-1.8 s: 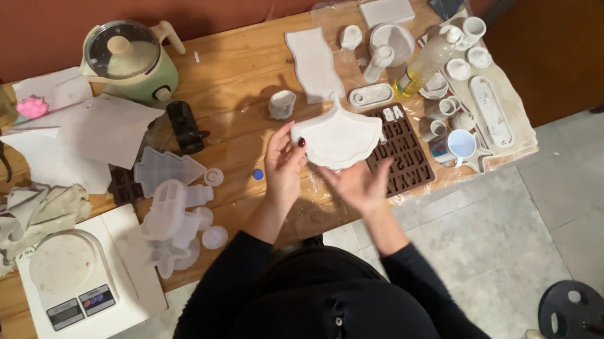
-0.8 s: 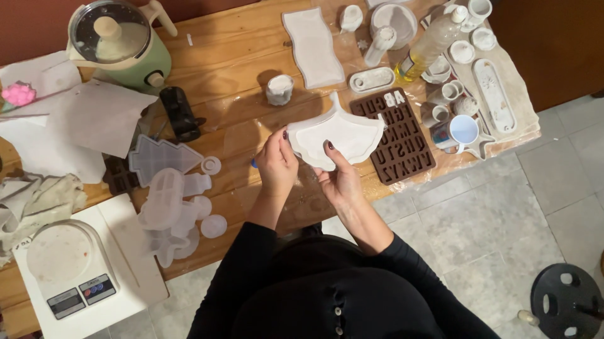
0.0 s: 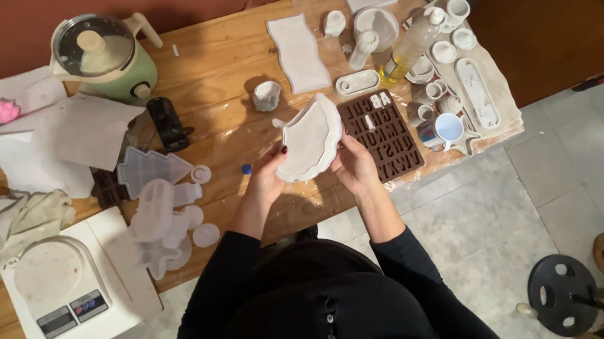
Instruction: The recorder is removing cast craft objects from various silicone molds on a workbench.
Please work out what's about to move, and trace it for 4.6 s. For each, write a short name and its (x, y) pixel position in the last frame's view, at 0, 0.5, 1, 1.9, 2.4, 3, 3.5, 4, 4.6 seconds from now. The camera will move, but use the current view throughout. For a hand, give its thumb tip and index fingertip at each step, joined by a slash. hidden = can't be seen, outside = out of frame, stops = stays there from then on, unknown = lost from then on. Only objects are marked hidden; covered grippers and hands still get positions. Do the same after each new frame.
translucent ginkgo-leaf silicone mold: (310, 137) (315, 135) (315, 129) (320, 123) (321, 124) (321, 127) (306, 153) (302, 160) (309, 153)
white ginkgo-leaf cast dish: (311, 139) (315, 138) (317, 132) (325, 127) (326, 128) (326, 131) (315, 157) (313, 164) (313, 159)
left hand: (284, 153)/(290, 141) (291, 150)/(297, 136) (294, 139)/(293, 127) (283, 155)/(285, 145) (277, 152)/(278, 149) (274, 143)/(278, 137) (285, 135)/(297, 108) (281, 140)/(287, 126) (291, 152)/(291, 136)
right hand: (346, 133)/(333, 131) (336, 132)/(346, 127) (337, 151)/(334, 138) (339, 136)/(336, 125) (342, 137)/(339, 125) (335, 144)/(335, 133) (330, 166)/(330, 161) (329, 174)/(327, 164) (321, 178)/(323, 165)

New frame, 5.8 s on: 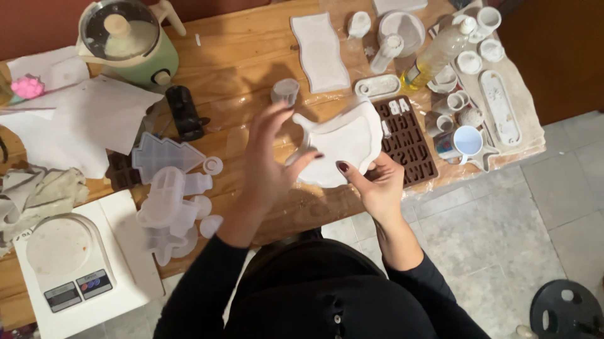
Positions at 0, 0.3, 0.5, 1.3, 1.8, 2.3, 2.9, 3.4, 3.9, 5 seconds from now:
translucent ginkgo-leaf silicone mold: (335, 142) (337, 142) (336, 143) (341, 135) (341, 135) (334, 139) (321, 165) (318, 167) (351, 149) (356, 161)
white ginkgo-leaf cast dish: (340, 149) (341, 148) (339, 150) (350, 141) (350, 142) (349, 143) (337, 168) (336, 169) (355, 165) (362, 183)
left hand: (317, 147)/(289, 109) (313, 148)/(308, 137) (303, 144)/(303, 141) (313, 174)/(306, 151) (297, 175)/(298, 167) (284, 171)/(284, 165) (308, 152)/(319, 129) (308, 147)/(316, 136) (298, 156)/(299, 141) (306, 161)/(299, 170)
right hand: (343, 167)/(346, 153) (344, 166)/(348, 150) (346, 166)/(349, 149) (356, 158)/(359, 143) (361, 155)/(361, 139) (367, 151)/(361, 137) (355, 172)/(344, 155) (353, 175)/(342, 157) (358, 179)/(363, 165) (390, 180)/(389, 176)

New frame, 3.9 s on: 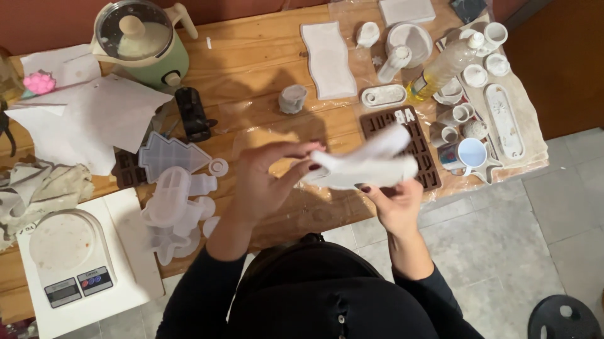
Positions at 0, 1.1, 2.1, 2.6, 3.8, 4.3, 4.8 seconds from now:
translucent ginkgo-leaf silicone mold: (361, 157) (368, 168) (378, 162) (375, 162) (373, 165) (358, 158) (323, 164)
white ginkgo-leaf cast dish: (363, 173) (371, 190) (386, 190) (384, 191) (383, 201) (364, 173) (334, 176)
left hand: (311, 161)/(313, 146) (319, 166)/(311, 175) (330, 190)/(337, 178) (328, 173)/(329, 175) (306, 189)/(316, 178) (312, 168)/(318, 148) (318, 177)/(312, 156)
right hand: (366, 187)/(371, 173) (399, 188)/(399, 184) (402, 185)/(403, 175) (401, 176)/(398, 166) (409, 204)/(391, 193) (376, 186)/(372, 171) (343, 170)/(340, 155)

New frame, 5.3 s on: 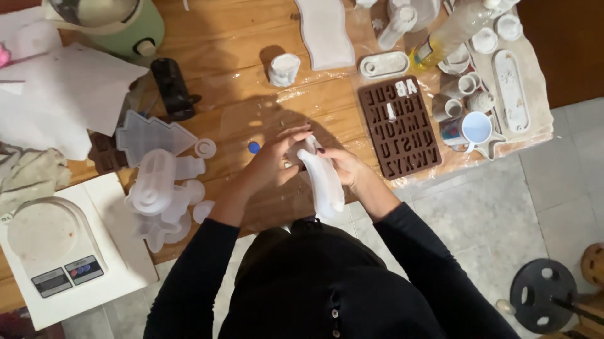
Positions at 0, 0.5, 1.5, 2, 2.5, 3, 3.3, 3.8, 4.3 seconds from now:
translucent ginkgo-leaf silicone mold: (322, 182) (317, 181) (312, 169) (312, 166) (299, 171) (304, 162) (307, 163) (312, 165) (314, 166)
white ginkgo-leaf cast dish: (332, 181) (316, 170) (309, 166) (308, 160) (300, 163) (302, 131) (305, 134) (306, 138) (303, 149)
left hand: (299, 166)/(311, 132) (301, 171)/(300, 165) (295, 170)/(293, 163) (296, 161)/(297, 157) (286, 151)/(296, 155) (290, 143)/(292, 138) (289, 142)/(290, 136) (295, 144)/(299, 139) (307, 157)/(307, 154)
right hand: (321, 151)/(304, 154) (325, 176)/(315, 157) (319, 162)/(316, 155) (322, 155)/(322, 141) (323, 164)/(323, 154) (329, 163)/(330, 148) (331, 159)/(327, 149) (331, 160)/(329, 150) (326, 160)/(325, 156)

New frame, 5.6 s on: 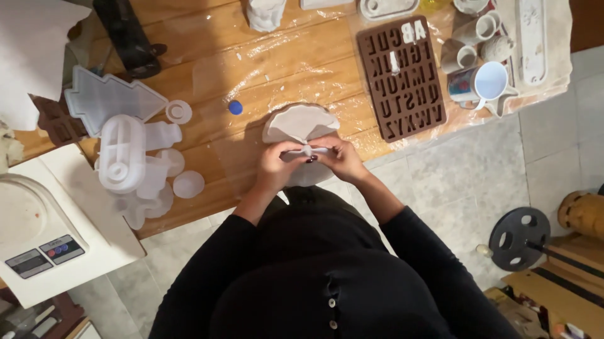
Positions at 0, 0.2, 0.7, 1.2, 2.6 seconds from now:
white ginkgo-leaf cast dish: (301, 124) (300, 125) (297, 124) (295, 117) (294, 106)
left hand: (307, 158)/(302, 148) (303, 157)/(298, 149) (300, 160)/(295, 158) (297, 153)/(291, 154) (296, 131)/(291, 130)
right hand: (313, 159)/(310, 145) (311, 160)/(308, 148) (312, 160)/(312, 156) (307, 155)/(310, 152) (308, 137)/(299, 127)

